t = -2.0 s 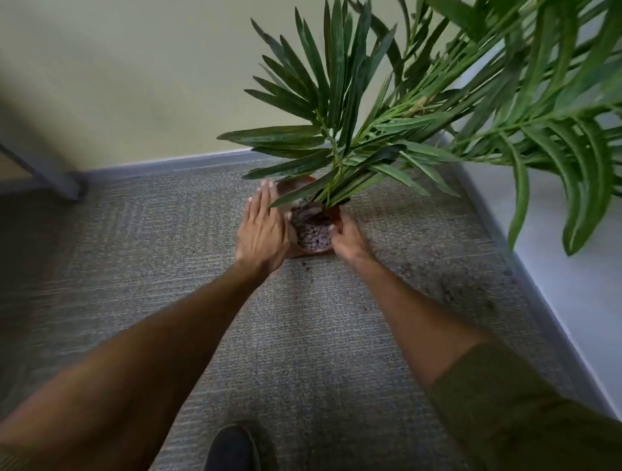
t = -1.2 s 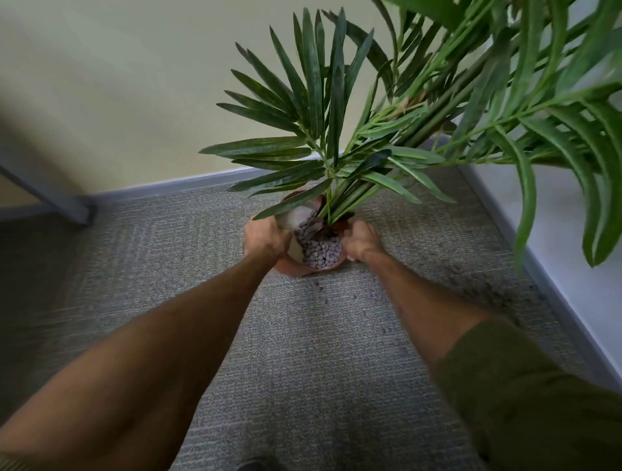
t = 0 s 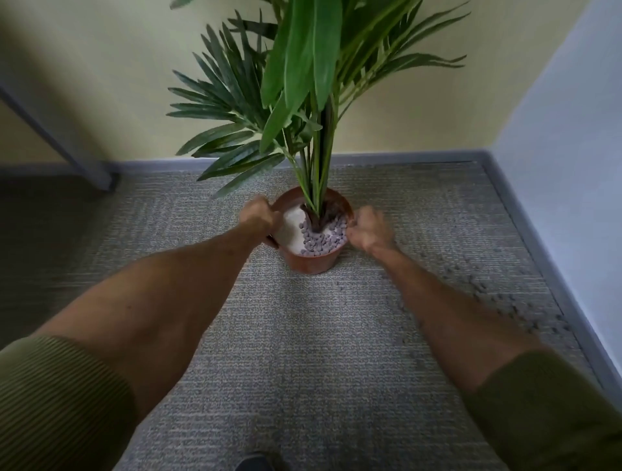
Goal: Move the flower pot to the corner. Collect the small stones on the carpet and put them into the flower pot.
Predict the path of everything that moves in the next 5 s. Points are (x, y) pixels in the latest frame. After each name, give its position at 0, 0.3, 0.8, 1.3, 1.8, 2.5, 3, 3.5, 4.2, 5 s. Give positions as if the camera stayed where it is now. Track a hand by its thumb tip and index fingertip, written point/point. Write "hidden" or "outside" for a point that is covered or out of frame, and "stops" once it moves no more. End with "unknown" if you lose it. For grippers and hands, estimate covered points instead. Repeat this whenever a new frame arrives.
bunch of small gray stones: (481, 296) (481, 296) (481, 296) (481, 296) (481, 296) (481, 296) (426, 299) (418, 299) (405, 306) (407, 303)
left hand: (277, 217)/(271, 221) (281, 217)/(271, 224) (290, 227)/(266, 207) (334, 304)/(316, 285) (432, 391)/(440, 357) (362, 300)/(342, 281) (393, 306)/(387, 278) (403, 313)/(399, 283) (395, 325)/(400, 293) (393, 311)/(399, 306)
right hand: (349, 229)/(352, 229) (350, 233)/(352, 232) (349, 226)/(351, 203) (382, 300)/(383, 275) (491, 398)/(527, 395) (467, 352)/(480, 342) (448, 325)/(447, 319) (429, 321)/(433, 311) (405, 324)/(418, 301) (417, 310)/(416, 308)

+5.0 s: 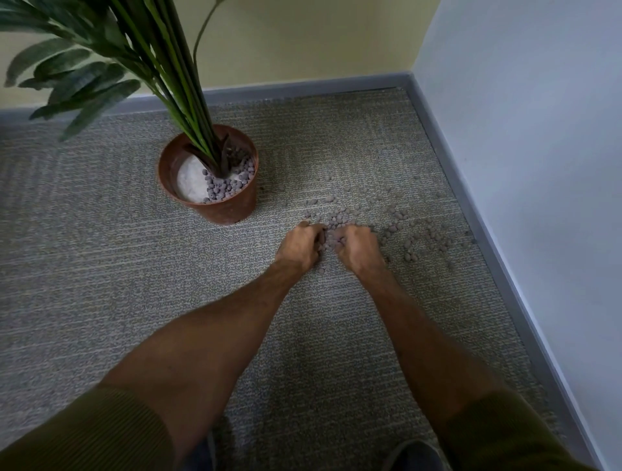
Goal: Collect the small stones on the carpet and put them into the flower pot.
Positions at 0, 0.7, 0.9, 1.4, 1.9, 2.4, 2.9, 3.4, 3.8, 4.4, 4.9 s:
bunch of small gray stones: (331, 239) (285, 189) (235, 171) (212, 185) (346, 225) (346, 225) (346, 225) (346, 225) (319, 217) (328, 231) (332, 241)
left hand: (314, 247)/(319, 242) (269, 198)/(275, 194) (228, 180)/(229, 179) (178, 184)/(190, 176) (157, 284)/(147, 277) (210, 266)/(212, 259) (291, 253)/(295, 249) (288, 193)/(269, 177) (293, 211)/(292, 190) (324, 228)/(324, 210) (318, 248)/(326, 228)
right hand: (338, 243)/(337, 242) (289, 189)/(283, 185) (235, 164)/(235, 159) (233, 159)/(225, 162) (225, 253)/(221, 243) (257, 269)/(253, 255) (307, 251)/(308, 242) (318, 178)/(319, 171) (334, 209)/(327, 202) (337, 221)/(335, 213) (348, 242)/(347, 233)

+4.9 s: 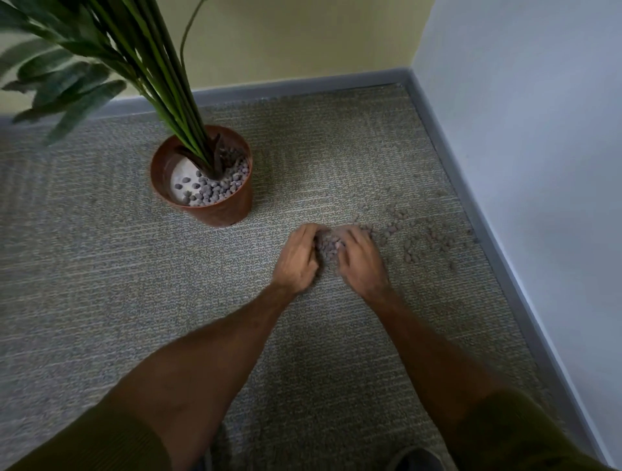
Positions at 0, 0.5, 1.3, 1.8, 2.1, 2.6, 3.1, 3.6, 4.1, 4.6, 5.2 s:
bunch of small gray stones: (329, 244) (335, 248) (327, 249) (328, 247) (311, 227) (213, 183) (324, 259) (324, 259) (327, 250) (324, 251) (324, 255)
left hand: (315, 251)/(323, 230) (325, 268)/(324, 235) (314, 251)/(323, 246) (310, 248)/(315, 246) (295, 233)/(301, 232) (195, 190)/(196, 187) (203, 188)/(210, 176) (308, 272)/(281, 245) (314, 268)/(303, 238) (318, 279)/(315, 238) (320, 270)/(314, 247)
right hand: (346, 244)/(345, 235) (331, 266)/(347, 240) (326, 256)/(326, 245) (340, 256)/(341, 253) (318, 234)/(317, 235) (211, 177)/(209, 175) (259, 182)/(246, 179) (335, 274)/(353, 263) (329, 271)/(347, 245) (319, 278)/(328, 242) (323, 268)/(322, 251)

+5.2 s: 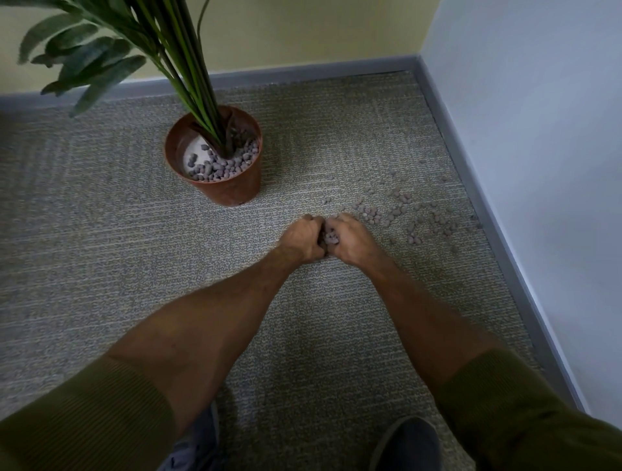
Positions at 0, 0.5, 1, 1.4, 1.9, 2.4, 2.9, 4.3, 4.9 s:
bunch of small gray stones: (329, 236) (325, 235) (330, 232) (301, 193) (224, 156) (397, 218) (397, 218) (370, 207) (378, 212)
left hand: (325, 249)/(320, 227) (322, 242)/(318, 234) (312, 239)/(320, 242) (289, 191)/(290, 191) (204, 161)/(214, 155) (268, 202)/(260, 199) (307, 246)/(300, 243) (351, 180)/(342, 161) (345, 190)/(351, 183)
right hand: (328, 247)/(328, 231) (332, 237)/(326, 225) (342, 236)/(340, 235) (300, 198)/(303, 191) (217, 140)/(222, 133) (314, 184)/(302, 179) (315, 271)/(325, 242) (393, 186)/(402, 172) (406, 179)/(408, 166)

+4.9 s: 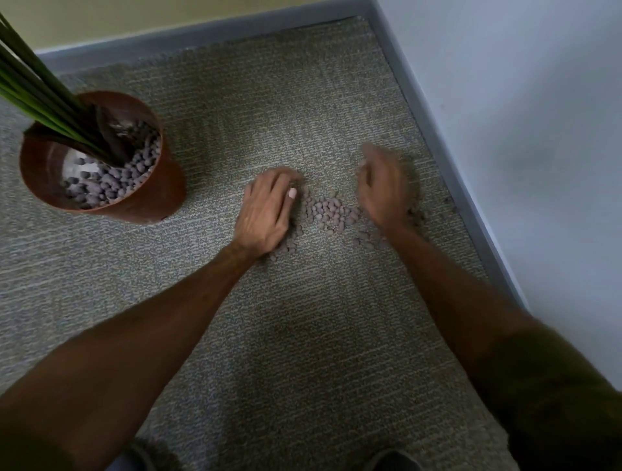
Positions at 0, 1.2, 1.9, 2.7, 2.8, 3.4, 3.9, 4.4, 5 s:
bunch of small gray stones: (332, 213) (382, 225) (377, 227) (344, 219) (341, 215) (322, 218) (335, 226) (324, 238) (307, 251)
left hand: (289, 190)/(296, 178) (368, 208)/(370, 185) (344, 203)/(340, 177) (299, 190)/(295, 170) (296, 187)/(291, 167) (310, 216)/(316, 194) (324, 205)/(335, 188) (297, 209)/(307, 189) (256, 226)/(264, 210)
right hand: (365, 166)/(366, 147) (419, 219)/(426, 196) (410, 205)/(424, 182) (392, 162)/(389, 142) (401, 154)/(392, 140) (341, 217)/(325, 206) (356, 223)/(365, 205) (365, 224)/(381, 202) (359, 226)/(350, 215)

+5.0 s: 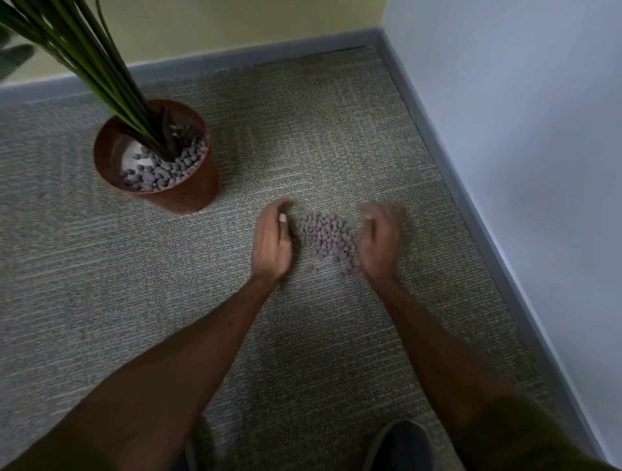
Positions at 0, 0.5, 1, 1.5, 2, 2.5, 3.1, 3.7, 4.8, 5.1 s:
bunch of small gray stones: (326, 236) (326, 233) (325, 236) (317, 233) (312, 236) (317, 238) (244, 180) (171, 159) (320, 241) (318, 238)
left hand: (281, 214)/(288, 202) (310, 233)/(303, 214) (311, 260)/(315, 217) (308, 248)/(309, 214) (300, 240)/(306, 233) (299, 239)/(305, 234) (227, 185)/(231, 179) (151, 168)/(150, 163) (302, 223)/(287, 200) (305, 230)/(305, 213)
right hand: (371, 216)/(362, 208) (347, 238)/(348, 236) (327, 259)/(352, 235) (310, 256)/(321, 226) (312, 251)/(319, 229) (328, 241)/(327, 241) (258, 191)/(254, 191) (207, 136)/(195, 126) (341, 201)/(355, 198) (319, 218)/(326, 213)

